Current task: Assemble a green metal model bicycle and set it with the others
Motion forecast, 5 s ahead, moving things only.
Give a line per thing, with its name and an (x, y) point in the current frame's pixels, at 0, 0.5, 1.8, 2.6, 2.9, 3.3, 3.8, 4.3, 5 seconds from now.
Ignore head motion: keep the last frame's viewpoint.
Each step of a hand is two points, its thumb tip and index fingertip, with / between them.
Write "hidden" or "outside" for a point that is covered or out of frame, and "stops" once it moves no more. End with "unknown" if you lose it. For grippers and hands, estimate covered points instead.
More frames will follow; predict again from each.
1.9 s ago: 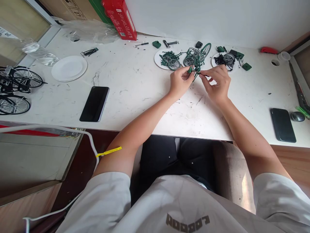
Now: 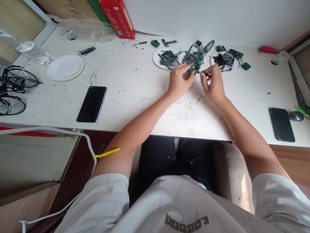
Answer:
right hand: (202, 76)/(199, 72) (206, 71)/(202, 83) (203, 73)/(198, 77) (208, 62)/(203, 81) (203, 72)/(200, 77) (200, 63)/(201, 81) (197, 72)/(200, 79) (199, 67)/(200, 83) (197, 72)/(198, 83)

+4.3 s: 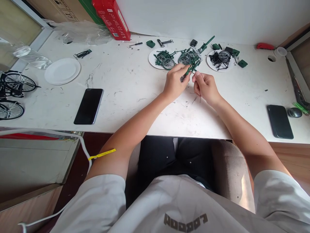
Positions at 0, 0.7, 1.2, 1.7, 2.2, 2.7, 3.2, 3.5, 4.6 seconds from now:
green model bicycle: (196, 60) (196, 59) (196, 61) (196, 62) (197, 62) (190, 55) (197, 60) (201, 64) (197, 61)
small black screwdriver: (195, 76) (196, 75) (196, 76) (196, 77) (198, 77) (203, 76) (199, 82) stops
left hand: (190, 73)/(194, 66) (191, 72)/(195, 65) (190, 73)/(194, 67) (191, 76)/(193, 68) (192, 74)/(195, 69) (187, 69)/(186, 61) (191, 70)/(191, 66) stops
right hand: (193, 65)/(195, 82) (191, 70)/(193, 82) (193, 69)/(194, 84) (196, 63)/(196, 81) (196, 61)/(196, 80) (199, 74)/(199, 76) (197, 73)/(200, 63) (200, 66)/(199, 65) (196, 68)/(197, 65)

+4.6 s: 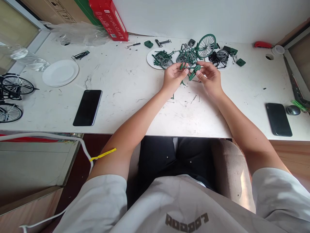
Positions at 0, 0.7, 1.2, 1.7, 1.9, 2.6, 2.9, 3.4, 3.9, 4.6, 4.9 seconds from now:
green model bicycle: (195, 61) (195, 61) (191, 62) (190, 61) (190, 62) (193, 60) (197, 66) (200, 68) (192, 54) (196, 59) (197, 59)
left hand: (189, 68)/(190, 64) (189, 68)/(187, 66) (187, 70)/(184, 68) (186, 70)/(184, 67) (187, 70)/(185, 68) (188, 64)/(184, 62) (187, 67)/(187, 64) (188, 68)/(189, 65) (184, 59)/(181, 53) (189, 68)/(189, 60) (189, 68)/(189, 61)
right hand: (194, 68)/(195, 64) (197, 76)/(203, 66) (195, 75)/(196, 72) (192, 77)/(194, 77) (192, 77)/(194, 78) (194, 76)/(196, 78) (196, 72)/(197, 75) (200, 71)/(197, 75) (197, 70)/(197, 74) (199, 69)/(197, 69) (198, 68)/(197, 69)

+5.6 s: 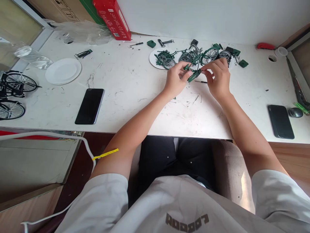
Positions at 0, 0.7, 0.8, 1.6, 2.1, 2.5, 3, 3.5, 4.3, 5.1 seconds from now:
green model bicycle: (200, 63) (199, 64) (197, 59) (174, 45) (178, 45) (179, 46) (176, 49) (179, 52) (182, 55) (188, 57)
thin metal pin: hidden hidden hidden (199, 96) (198, 97) (198, 97) (190, 89) (190, 86) (196, 79) (193, 76)
left hand: (193, 71)/(191, 66) (194, 72)/(191, 65) (193, 67)/(188, 62) (174, 55)/(172, 55) (181, 57)/(176, 57) (181, 57)/(177, 58) (178, 56)/(176, 56) (181, 64)/(178, 60) (188, 66)/(182, 64) (191, 68)/(187, 65)
right hand: (201, 69)/(198, 69) (201, 68)/(200, 66) (205, 66)/(201, 61) (193, 86)/(196, 84) (198, 100)/(199, 96) (196, 99)/(199, 97) (190, 92)/(192, 91) (191, 83)/(192, 87) (197, 74)/(197, 76) (195, 76)/(196, 71)

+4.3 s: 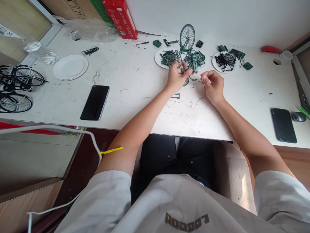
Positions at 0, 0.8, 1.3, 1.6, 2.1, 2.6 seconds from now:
green model bicycle: (187, 56) (193, 58) stops
left hand: (193, 67)/(187, 65) (196, 69)/(191, 66) (197, 70)/(192, 66) (197, 71)/(192, 67) (197, 72)/(192, 67) (197, 70)/(193, 65)

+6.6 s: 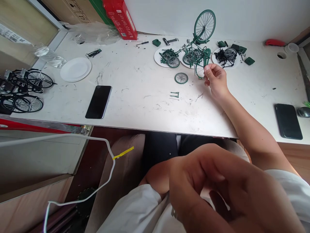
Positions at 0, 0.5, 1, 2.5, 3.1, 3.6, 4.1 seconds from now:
green model bicycle: (200, 47) (201, 46) (204, 43) (204, 47) (203, 47) (190, 59) (185, 63)
right hand: (206, 66)/(206, 71) (207, 65)/(206, 71) (210, 63)/(208, 70) (209, 66)/(207, 73) (209, 66)/(206, 74) (202, 71)/(200, 76) (199, 74)/(197, 77)

